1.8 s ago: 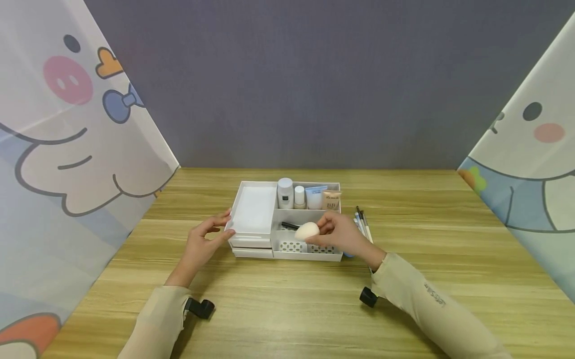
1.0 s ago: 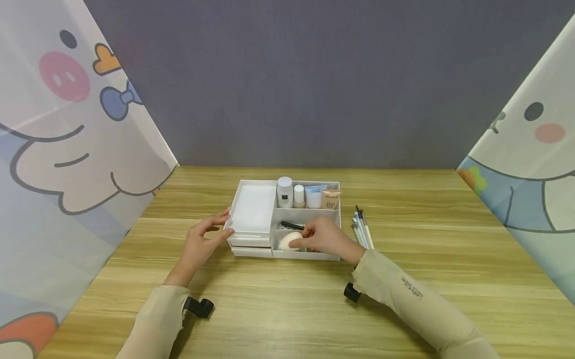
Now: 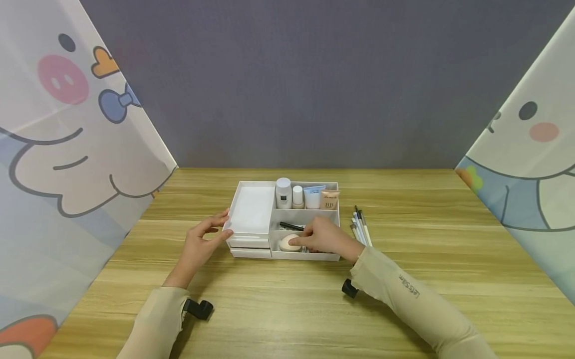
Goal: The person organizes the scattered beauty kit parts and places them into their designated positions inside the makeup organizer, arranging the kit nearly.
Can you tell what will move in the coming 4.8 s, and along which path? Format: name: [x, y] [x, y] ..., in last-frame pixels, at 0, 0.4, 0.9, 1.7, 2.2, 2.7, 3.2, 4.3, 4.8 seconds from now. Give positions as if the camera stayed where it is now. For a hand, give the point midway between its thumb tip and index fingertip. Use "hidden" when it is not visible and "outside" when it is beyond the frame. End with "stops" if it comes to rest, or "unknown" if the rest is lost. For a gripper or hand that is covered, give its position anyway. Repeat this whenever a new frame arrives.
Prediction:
blue makeup sponge: hidden [349, 248] [349, 248] [349, 248] [349, 246] [349, 247] [351, 245] [336, 230] [326, 236]
right hand: [300, 251] [305, 241] [327, 232] [351, 239] [353, 250] [354, 252] [358, 250] [345, 236] [333, 243]

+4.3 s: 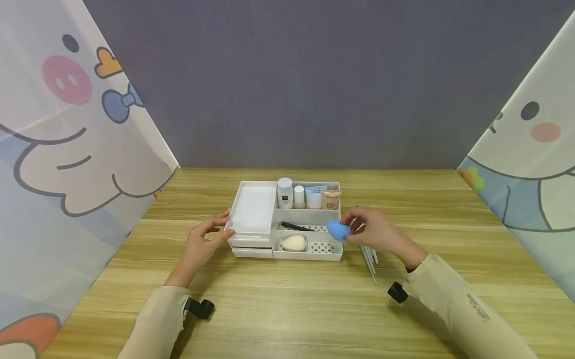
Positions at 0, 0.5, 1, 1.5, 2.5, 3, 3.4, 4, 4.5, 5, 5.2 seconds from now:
blue makeup sponge: [338, 230] [328, 236] [322, 243] stops
white makeup brush: hidden hidden hidden hidden hidden [369, 237] [369, 237] [370, 234] [376, 230] [378, 225] [380, 221]
right hand: [346, 236] [335, 243] [328, 249] [329, 247] [349, 233] [365, 231] [374, 239] [378, 247] [383, 244] [383, 241] [384, 236]

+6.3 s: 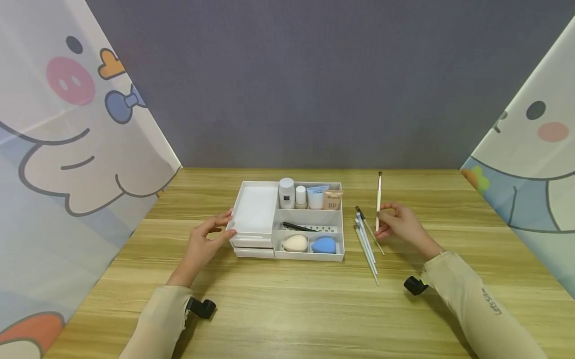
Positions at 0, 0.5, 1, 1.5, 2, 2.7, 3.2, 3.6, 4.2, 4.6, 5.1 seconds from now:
white makeup brush: [378, 201] [367, 196] [350, 192] [332, 189] [310, 189] [281, 192] [261, 191] [252, 191] [243, 196] [242, 203] [241, 206]
right hand: [381, 215] [367, 210] [349, 206] [330, 203] [306, 203] [275, 207] [253, 206] [244, 205] [234, 214] [233, 222] [234, 223]

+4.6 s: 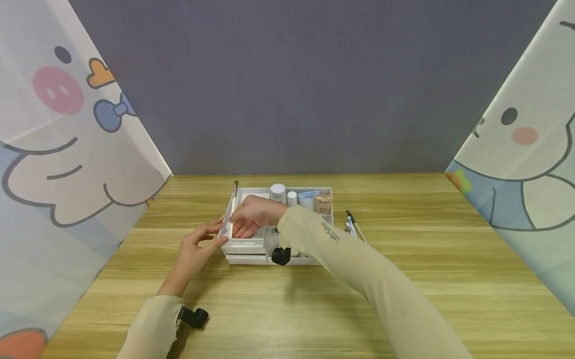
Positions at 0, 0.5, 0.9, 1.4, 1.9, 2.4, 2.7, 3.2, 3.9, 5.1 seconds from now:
right hand: [225, 228] [226, 229] [226, 223] [237, 212] [257, 219] [284, 222] [302, 224] [329, 224] [357, 227] [365, 242]

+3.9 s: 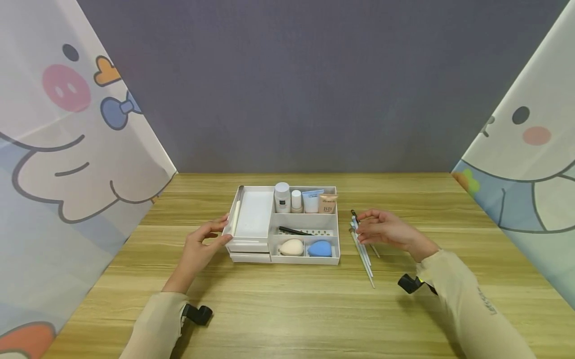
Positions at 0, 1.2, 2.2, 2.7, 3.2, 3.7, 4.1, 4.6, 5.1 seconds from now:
beige makeup brush with dark ferrule: [366, 233] [366, 233] [366, 233] [369, 229] [370, 225] [365, 221] [361, 218] [348, 216] [331, 216]
right hand: [362, 227] [369, 242] [370, 242] [372, 237] [374, 234] [365, 229] [362, 225] [348, 225] [330, 224]

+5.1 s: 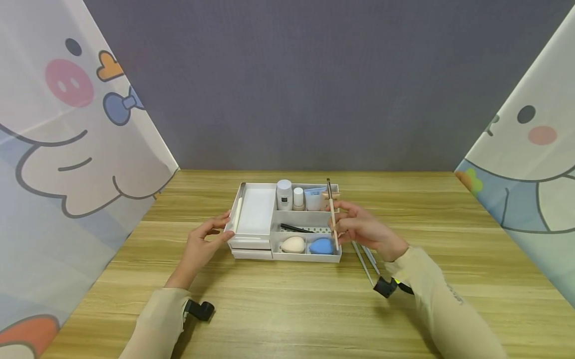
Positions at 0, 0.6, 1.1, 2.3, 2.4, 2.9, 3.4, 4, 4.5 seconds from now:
beige makeup brush with dark ferrule: [333, 214] [313, 215] [291, 213] [258, 199] [257, 199] [252, 199] [251, 202] [242, 209] [242, 209]
right hand: [332, 222] [307, 219] [286, 219] [253, 206] [250, 206] [245, 206] [244, 215] [242, 212] [246, 207]

